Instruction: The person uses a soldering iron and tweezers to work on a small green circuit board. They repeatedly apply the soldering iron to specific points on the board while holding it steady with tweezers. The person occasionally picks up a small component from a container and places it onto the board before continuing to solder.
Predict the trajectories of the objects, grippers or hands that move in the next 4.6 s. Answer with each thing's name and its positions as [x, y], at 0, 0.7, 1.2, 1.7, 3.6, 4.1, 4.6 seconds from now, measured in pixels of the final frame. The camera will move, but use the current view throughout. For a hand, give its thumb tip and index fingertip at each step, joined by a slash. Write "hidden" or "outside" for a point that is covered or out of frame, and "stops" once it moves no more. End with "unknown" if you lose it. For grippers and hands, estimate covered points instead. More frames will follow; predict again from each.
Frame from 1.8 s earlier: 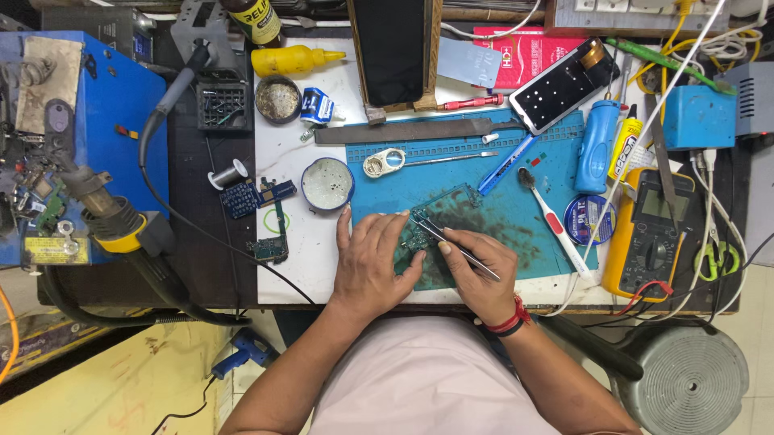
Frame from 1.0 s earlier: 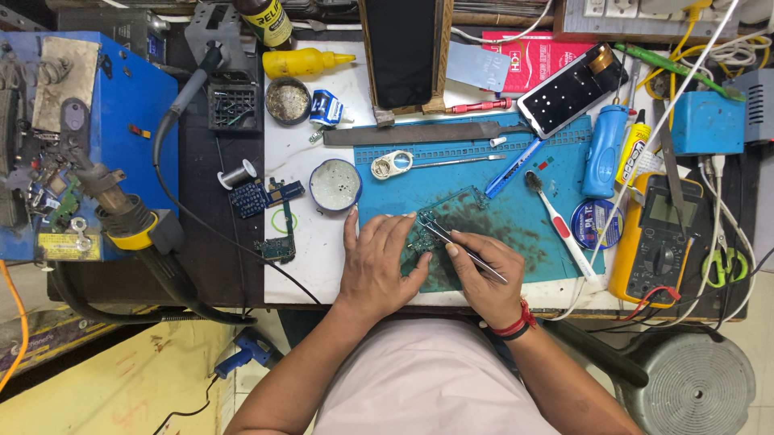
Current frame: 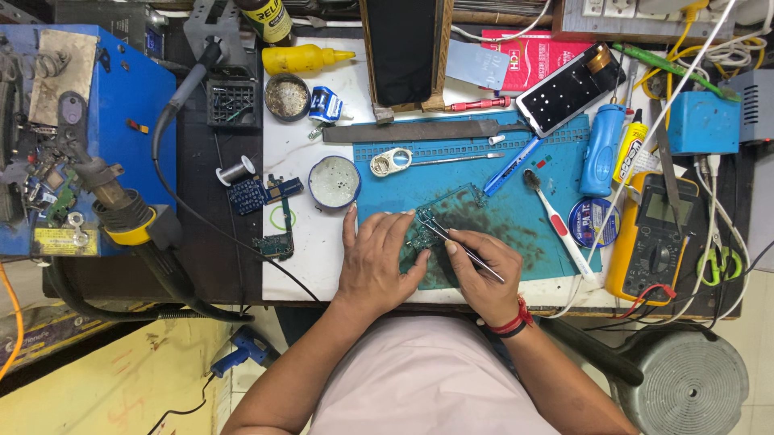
metal tweezers: [466, 251] [464, 252] [481, 242] [490, 234] stops
left hand: [425, 255]/[410, 213] [425, 256]/[410, 212] [402, 253]/[413, 216] [425, 254]/[417, 230] stops
right hand: [452, 244]/[453, 231] [451, 245]/[452, 232] [468, 242]/[478, 226] [476, 232]/[482, 222] stops

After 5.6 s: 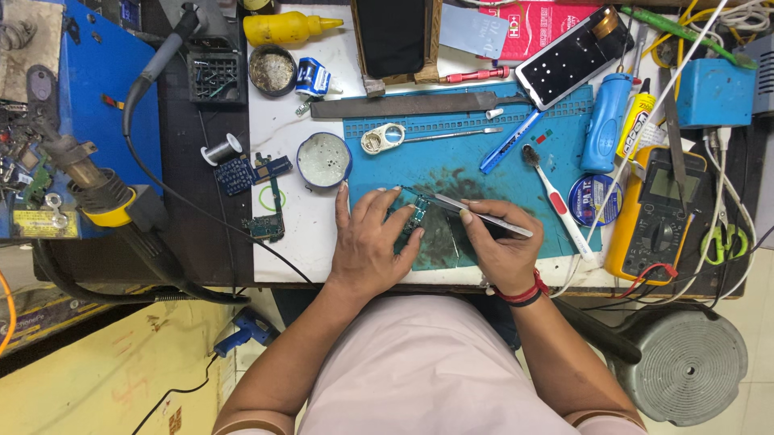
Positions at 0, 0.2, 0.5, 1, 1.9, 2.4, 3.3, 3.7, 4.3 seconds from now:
metal tweezers: [484, 216] [484, 216] [484, 217] [482, 216] [481, 215] [480, 215] [442, 269] [363, 248] [344, 219]
left hand: [419, 235]/[409, 210] [418, 235]/[409, 210] [418, 235]/[409, 209] [418, 234]/[408, 210] [419, 235]/[408, 209] [418, 234]/[408, 209] [405, 246]/[420, 231] [391, 235]/[383, 220] [384, 213]/[378, 203]
right hand: [468, 214]/[470, 204] [468, 213]/[471, 205] [468, 214]/[470, 204] [467, 214]/[471, 205] [465, 213]/[469, 203] [464, 213]/[468, 202] [424, 272]/[435, 248] outside outside

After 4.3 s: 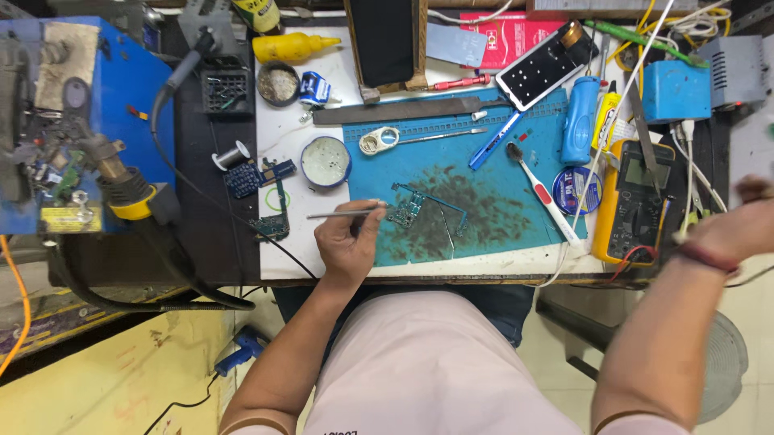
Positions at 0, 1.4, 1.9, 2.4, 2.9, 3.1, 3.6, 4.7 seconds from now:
metal tweezers: [346, 214] [368, 203] [367, 204] [368, 202] [367, 201] [368, 201] [365, 201] [368, 207]
green-handled soldering iron: hidden [460, 230] [460, 232] [462, 233] [461, 230] [449, 215] [454, 232] [462, 230]
left hand: [382, 207]/[377, 198] [398, 200]/[394, 197] stops
right hand: [773, 172]/[772, 178] [452, 230]/[459, 228] [451, 230]/[459, 229] [451, 230]/[458, 229] [448, 222]/[447, 207] [444, 211]/[437, 192] [443, 221]/[448, 204] [447, 225]/[455, 223]

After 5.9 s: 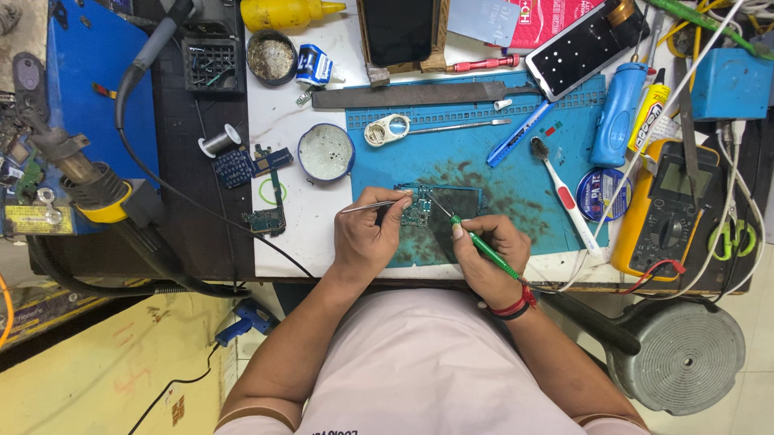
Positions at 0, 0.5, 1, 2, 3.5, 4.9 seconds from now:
metal tweezers: [374, 205] [374, 206] [373, 206] [374, 205] [347, 198] [381, 210]
green-handled soldering iron: [478, 244] [478, 244] [479, 243] [482, 243] [457, 216] [486, 253]
right hand: [459, 226]/[468, 226] [460, 227]/[468, 226] [459, 226]/[468, 225] [463, 226]/[472, 225] [435, 230]/[447, 184] [467, 234]/[477, 235]

